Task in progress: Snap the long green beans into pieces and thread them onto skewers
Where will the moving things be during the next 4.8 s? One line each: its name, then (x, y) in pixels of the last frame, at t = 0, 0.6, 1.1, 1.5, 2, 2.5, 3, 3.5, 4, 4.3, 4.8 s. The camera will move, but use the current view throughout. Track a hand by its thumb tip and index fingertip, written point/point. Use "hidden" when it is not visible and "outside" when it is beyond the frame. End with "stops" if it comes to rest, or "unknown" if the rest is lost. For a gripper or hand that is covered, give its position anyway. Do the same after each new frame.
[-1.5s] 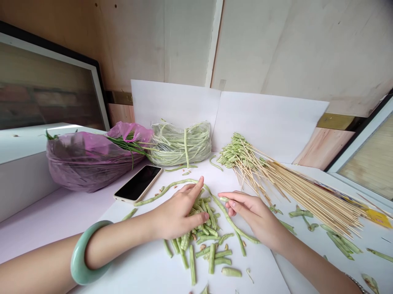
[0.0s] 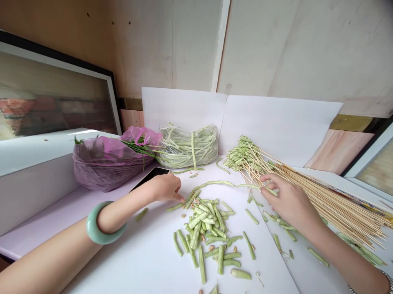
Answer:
long green bean: (220, 182) (226, 180) (291, 208) (298, 206) (299, 208) (302, 211) (264, 186) (266, 184) (236, 198) (235, 197) (238, 198)
handful of snapped bean pieces: hidden hidden hidden hidden hidden hidden hidden (208, 215) (215, 225) (214, 224) (217, 245)
left hand: (184, 201)/(174, 198) (201, 200)/(198, 206) (223, 221)/(222, 230) (230, 227)/(213, 244) (227, 208)/(218, 248) (231, 212)/(218, 246) (235, 280)/(200, 285) (218, 192)/(218, 223) (236, 238)/(220, 242) (231, 235)/(213, 241) (235, 258)/(212, 265)
right hand: (265, 188)/(261, 184) (248, 193)/(244, 185) (229, 221)/(216, 220) (229, 226)/(226, 241) (225, 226)/(224, 245) (225, 226)/(226, 245) (223, 279)/outside (238, 226)/(212, 206) (232, 230)/(228, 229) (225, 227)/(231, 239) (230, 244)/(243, 258)

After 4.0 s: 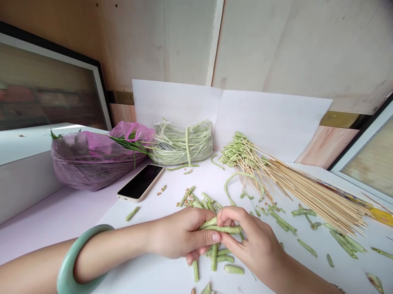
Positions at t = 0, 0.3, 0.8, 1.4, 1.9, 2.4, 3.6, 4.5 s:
long green bean: (230, 196) (229, 195) (231, 197) (233, 200) (232, 199) (225, 201) (216, 196) (222, 203)
handful of snapped bean pieces: (209, 223) (207, 222) (210, 245) (203, 220) (208, 223) hidden (207, 213) (210, 246)
left hand: (229, 236)/(214, 240) (225, 233)/(206, 240) (228, 258)/(205, 266) (214, 211)/(216, 233) (229, 240)/(209, 241) outside/(185, 278) (226, 216)/(218, 231) (224, 270)/(194, 255)
right hand: (225, 227)/(222, 226) (219, 225)/(224, 236) (224, 243)/(236, 256) (225, 237)/(206, 226) (217, 232)/(225, 231) unknown

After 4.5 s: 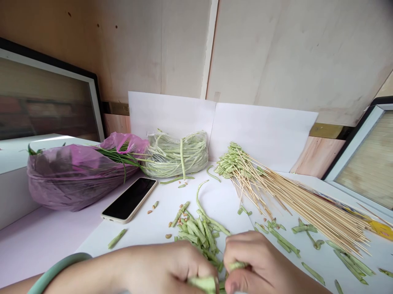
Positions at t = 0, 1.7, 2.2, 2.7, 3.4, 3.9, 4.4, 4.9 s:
long green bean: (218, 225) hidden (222, 261) (223, 259) (237, 243) (223, 252) (225, 256) (227, 256)
handful of snapped bean pieces: (204, 283) hidden (197, 246) (199, 251) outside (193, 250) (197, 258) (200, 246)

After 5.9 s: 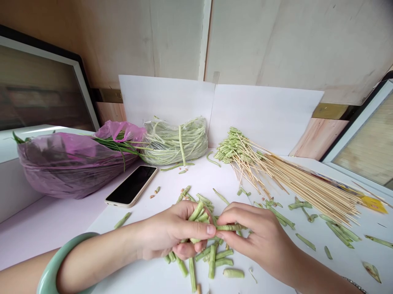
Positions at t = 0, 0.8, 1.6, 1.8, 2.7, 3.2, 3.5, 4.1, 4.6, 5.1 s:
long green bean: (228, 228) (229, 235) (221, 235) (221, 235) (245, 223) (241, 233) (241, 234) (235, 246) (233, 262) (235, 245)
handful of snapped bean pieces: (198, 216) (200, 225) (199, 221) (199, 220) (198, 217) (200, 220) (198, 218) (199, 221) (200, 234) (199, 245)
left hand: (220, 231)/(206, 234) (228, 251)/(208, 243) (220, 245)/(209, 237) (221, 243)/(210, 235) (221, 235)/(210, 231) (222, 236)/(207, 236) (222, 225)/(207, 232) (224, 232)/(207, 240) (223, 257)/(209, 249) (216, 260)/(211, 264)
right hand: (223, 227)/(221, 235) (221, 238)/(237, 256) (220, 233)/(229, 248) (221, 236)/(229, 248) (229, 228)/(233, 234) (219, 236)/(224, 241) (221, 232)/(227, 240) (223, 230)/(221, 244) (229, 245)/(233, 270) (222, 247)/(241, 263)

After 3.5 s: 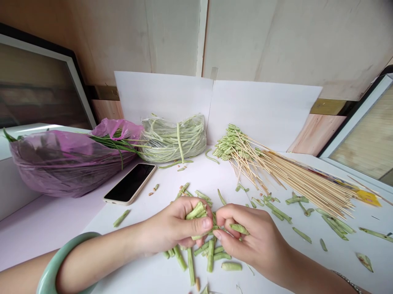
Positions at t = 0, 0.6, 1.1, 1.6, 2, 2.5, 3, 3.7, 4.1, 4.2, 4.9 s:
long green bean: (238, 229) (233, 240) (231, 256) (233, 240) (246, 204) (240, 196) (231, 211) (224, 234) (225, 224) (223, 222) (220, 285)
handful of snapped bean pieces: (196, 214) (197, 217) (198, 230) (198, 240) (191, 216) (189, 205) (189, 205) (199, 219) (196, 217) (196, 216) (197, 265)
left hand: (220, 220)/(205, 228) (222, 227)/(205, 236) (221, 251)/(207, 244) (214, 255)/(209, 258) (213, 226)/(204, 231) (201, 192)/(197, 215) (208, 204)/(197, 219) (220, 228)/(211, 241) (217, 236)/(207, 235) (215, 234)/(205, 235) outside/(188, 283)
right hand: (219, 228)/(225, 235) (221, 225)/(220, 239) (227, 240)/(231, 264) (220, 241)/(238, 257) (229, 202)/(233, 218) (230, 192)/(224, 185) (225, 214)/(230, 198) (211, 234)/(223, 236) (215, 230)/(220, 226) (216, 223)/(216, 227) (217, 278)/outside

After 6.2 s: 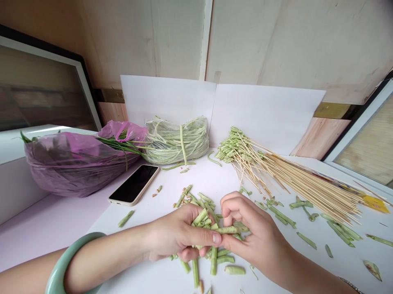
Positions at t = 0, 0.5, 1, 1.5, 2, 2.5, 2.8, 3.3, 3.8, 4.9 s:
long green bean: (231, 230) (216, 266) (229, 224) (221, 231) (229, 230) (215, 260) (214, 286) (248, 227) (227, 220) (229, 232)
handful of snapped bean pieces: (201, 221) (203, 249) (200, 223) (197, 225) (201, 222) (203, 248) (203, 273) (199, 242) (196, 214) (200, 217)
left hand: (227, 238)/(211, 245) (225, 289)/(201, 278) (221, 240)/(209, 243) (222, 216)/(211, 228) (226, 241)/(215, 243) outside/(204, 282) outside/(196, 293) (228, 271)/(216, 267) (214, 206)/(210, 218) (226, 234)/(209, 236)
right hand: (220, 229)/(225, 226) (216, 265)/(226, 284) (230, 227)/(223, 230) (223, 233)/(221, 226) (222, 234)/(221, 232) (211, 277)/(232, 293) outside (230, 233)/(242, 248) (229, 220)/(210, 198) (219, 226)/(227, 245)

